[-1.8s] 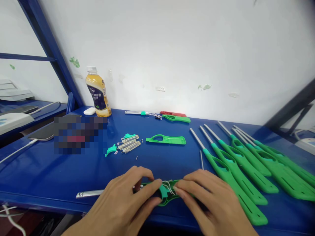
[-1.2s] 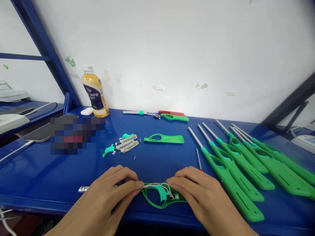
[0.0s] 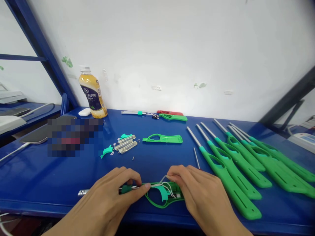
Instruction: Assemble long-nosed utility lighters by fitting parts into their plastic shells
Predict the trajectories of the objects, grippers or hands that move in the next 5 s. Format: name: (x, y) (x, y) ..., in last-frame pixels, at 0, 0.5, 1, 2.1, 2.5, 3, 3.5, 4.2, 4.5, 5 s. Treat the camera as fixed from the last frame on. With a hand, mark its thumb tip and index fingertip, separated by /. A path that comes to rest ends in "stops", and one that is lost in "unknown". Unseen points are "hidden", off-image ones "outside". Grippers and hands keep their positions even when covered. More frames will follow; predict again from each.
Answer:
clear fuel tank: (128, 147) (128, 147) (128, 147) (128, 147) (128, 147) (128, 147) (128, 147) (168, 189) (169, 185) (169, 185)
left hand: (125, 188)/(158, 183) (125, 189)/(157, 186) (129, 188)/(158, 185) (139, 185)/(150, 180) (123, 158)/(128, 157) (124, 149)/(123, 149) (125, 148)/(122, 151) (140, 181)/(150, 176) (112, 153)/(112, 152) (113, 151)/(114, 153)
right hand: (174, 174)/(169, 179) (174, 175)/(169, 177) (163, 195)/(158, 187) (169, 186)/(164, 177) (185, 169)/(179, 166) (185, 170)/(176, 166) (184, 169)/(176, 165) (178, 190)/(164, 179) stops

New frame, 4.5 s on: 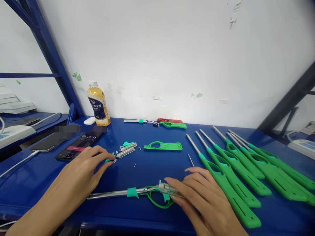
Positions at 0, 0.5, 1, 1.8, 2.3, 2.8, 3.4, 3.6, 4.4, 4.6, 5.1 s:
green lighter body with metal nozzle: (161, 197) (161, 197) (161, 197) (161, 197) (161, 197) (161, 197) (161, 197) (161, 197) (161, 197) (161, 197) (169, 195)
clear fuel tank: (168, 189) (168, 190) (169, 190) (169, 190) (170, 186) (180, 181) (174, 195) (173, 196) (172, 200) (171, 200) (190, 177)
small metal valve lever: (115, 161) hidden hidden hidden hidden hidden (155, 194) (155, 196) (156, 205) (157, 207) (180, 176)
right hand: (178, 191)/(167, 181) (177, 193)/(165, 183) (177, 192)/(166, 183) (178, 193)/(166, 183) (181, 189)/(168, 181) (184, 183)/(174, 177) (187, 205)/(164, 198) (188, 203)/(164, 198) (182, 199)/(158, 199) (183, 202)/(161, 200) (197, 179)/(187, 173)

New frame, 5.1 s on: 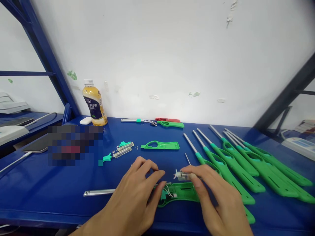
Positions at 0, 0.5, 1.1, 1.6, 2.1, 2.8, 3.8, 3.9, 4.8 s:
clear fuel tank: (185, 176) (181, 182) (179, 181) (177, 181) (177, 181) (177, 180) (179, 184) (178, 184) (175, 185)
small metal valve lever: (176, 175) (173, 182) (171, 180) (170, 180) (169, 179) (170, 178) (171, 183) (171, 184) (169, 183)
left hand: (159, 181)/(170, 178) (163, 179)/(171, 188) (163, 180)/(171, 185) (163, 179)/(171, 185) (162, 177)/(167, 183) (161, 176)/(166, 182) (148, 193)/(156, 182) (150, 193)/(158, 184) (160, 196)/(165, 189)
right hand: (193, 178)/(183, 172) (188, 178)/(177, 179) (189, 180)/(177, 178) (188, 182)/(174, 177) (188, 181)/(175, 176) (187, 182)/(175, 176) (186, 180)/(177, 182) (187, 180)/(177, 183) (185, 183)/(172, 183)

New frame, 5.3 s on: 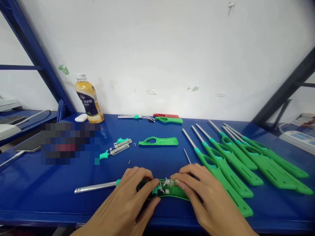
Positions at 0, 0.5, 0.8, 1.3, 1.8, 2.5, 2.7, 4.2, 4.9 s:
left hand: (153, 192)/(161, 187) (152, 193)/(166, 186) (151, 194)/(168, 185) (151, 194)/(167, 176) (151, 194)/(166, 181) (152, 194)/(164, 187) (152, 194)/(164, 186) (152, 196)/(169, 184) (152, 195)/(170, 183)
right hand: (182, 181)/(168, 179) (182, 184)/(166, 183) (182, 185)/(166, 184) (178, 185)/(166, 177) (179, 186)/(164, 189) (177, 186)/(165, 187) (179, 186)/(165, 186) (180, 185)/(163, 186) (179, 188)/(161, 185)

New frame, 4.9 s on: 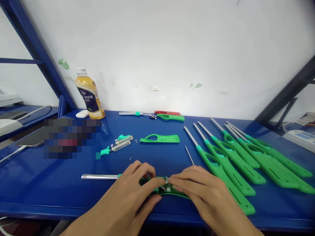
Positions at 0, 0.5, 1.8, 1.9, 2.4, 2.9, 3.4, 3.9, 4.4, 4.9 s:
clear fuel tank: (170, 183) (170, 183) (177, 184) (177, 183) (176, 181) (176, 182) (177, 180) (181, 178) (181, 178) hidden
green shell cover half: (160, 139) (160, 139) (160, 139) (160, 139) (160, 139) (160, 139) (160, 139) (160, 139) (154, 138) (157, 175)
left hand: (154, 191)/(171, 180) (154, 192)/(171, 180) (149, 188)/(162, 176) (143, 184)/(158, 174) (131, 183)/(139, 178) (130, 180)/(142, 185) (132, 182)/(141, 176) (114, 155)/(119, 154) (105, 149)/(108, 148) (120, 173)/(134, 162)
right hand: (181, 185)/(162, 182) (181, 185)/(163, 184) (171, 194)/(168, 187) (171, 191)/(168, 186) (173, 188)/(167, 180) (173, 188)/(165, 182) (172, 188)/(167, 179) (183, 158)/(173, 152) (169, 141)/(157, 139) (167, 180)/(153, 162)

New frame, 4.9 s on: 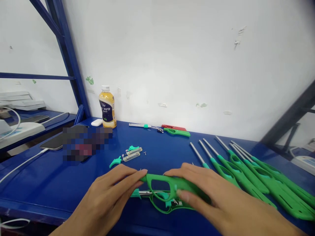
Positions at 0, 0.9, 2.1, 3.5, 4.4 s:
green shell cover half: (172, 187) (173, 199) (175, 199) (176, 198) (174, 202)
left hand: (137, 182)/(151, 173) (143, 192)/(152, 190) (145, 191)/(154, 188) (145, 191)/(156, 188) (143, 193)/(151, 194)
right hand: (180, 193)/(166, 175) (175, 208)/(171, 193) (177, 210)/(169, 191) (180, 206)/(172, 192) (177, 208)/(170, 200)

